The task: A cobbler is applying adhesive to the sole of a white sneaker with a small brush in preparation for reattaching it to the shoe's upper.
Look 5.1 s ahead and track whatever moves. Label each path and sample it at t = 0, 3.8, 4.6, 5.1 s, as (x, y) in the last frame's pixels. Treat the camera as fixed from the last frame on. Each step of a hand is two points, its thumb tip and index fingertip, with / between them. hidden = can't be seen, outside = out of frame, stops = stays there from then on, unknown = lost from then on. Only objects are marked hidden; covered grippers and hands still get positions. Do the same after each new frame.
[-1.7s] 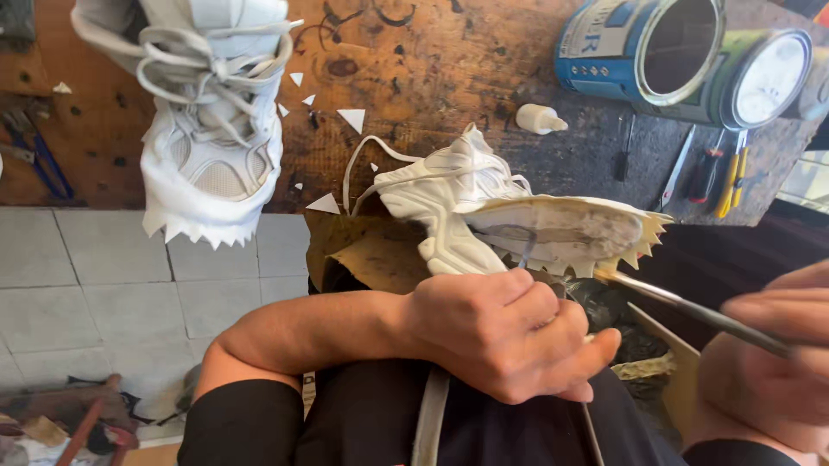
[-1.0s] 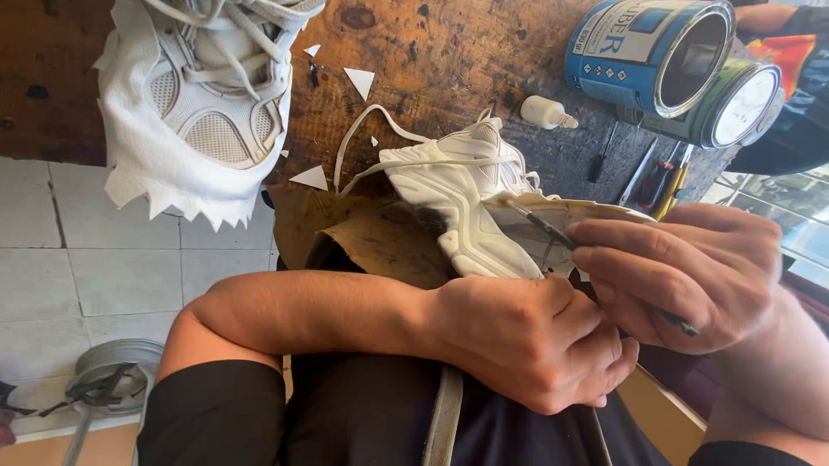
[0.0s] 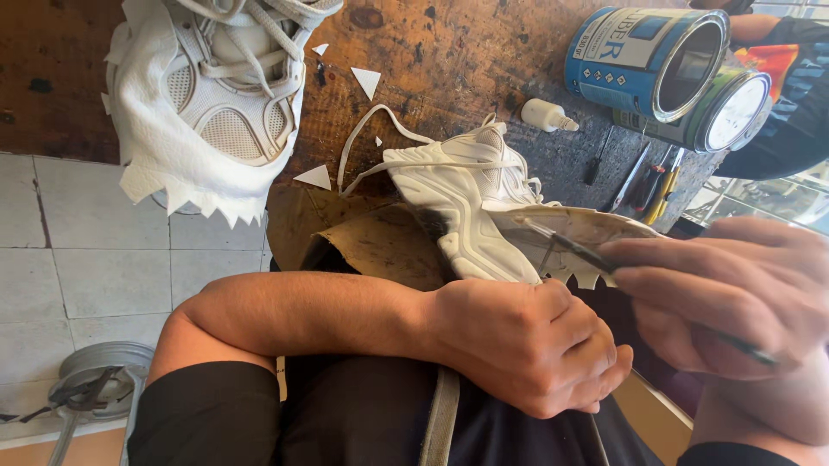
white sneaker with detached sole: (479, 210) (566, 208) (552, 211) (555, 206)
small black-handled glue brush: (637, 285) (742, 297) (755, 299) (723, 300)
thin flat metal strip: (545, 258) (584, 246) (571, 245) (573, 241)
left hand: (611, 385)/(626, 349) (654, 330)/(687, 323) (637, 338)/(673, 324) (642, 335)/(675, 319)
right hand: (649, 286)/(622, 269) (812, 323)/(789, 308) (740, 294)/(738, 275) (714, 351)/(731, 326)

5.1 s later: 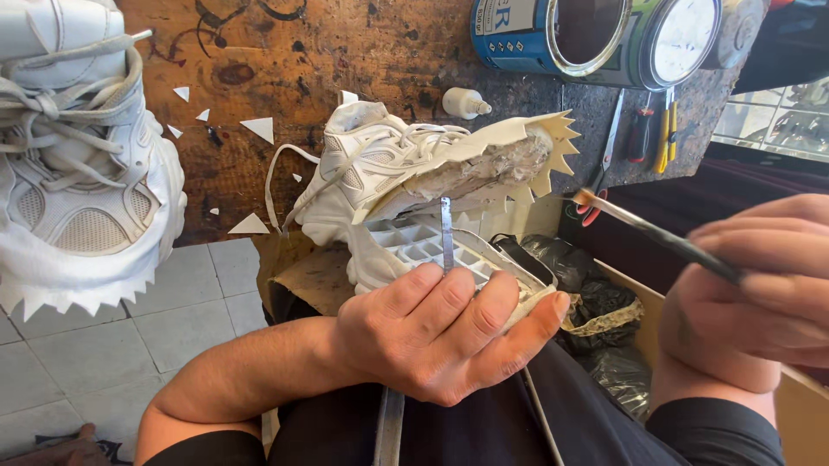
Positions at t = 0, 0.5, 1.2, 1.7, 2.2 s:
small black-handled glue brush: (693, 251) (693, 249) (631, 263) (621, 269) (632, 267)
right hand: (694, 313)/(708, 279) (725, 270)/(698, 239) (600, 270)/(606, 251) (607, 277)/(610, 262) (625, 283)/(622, 273)

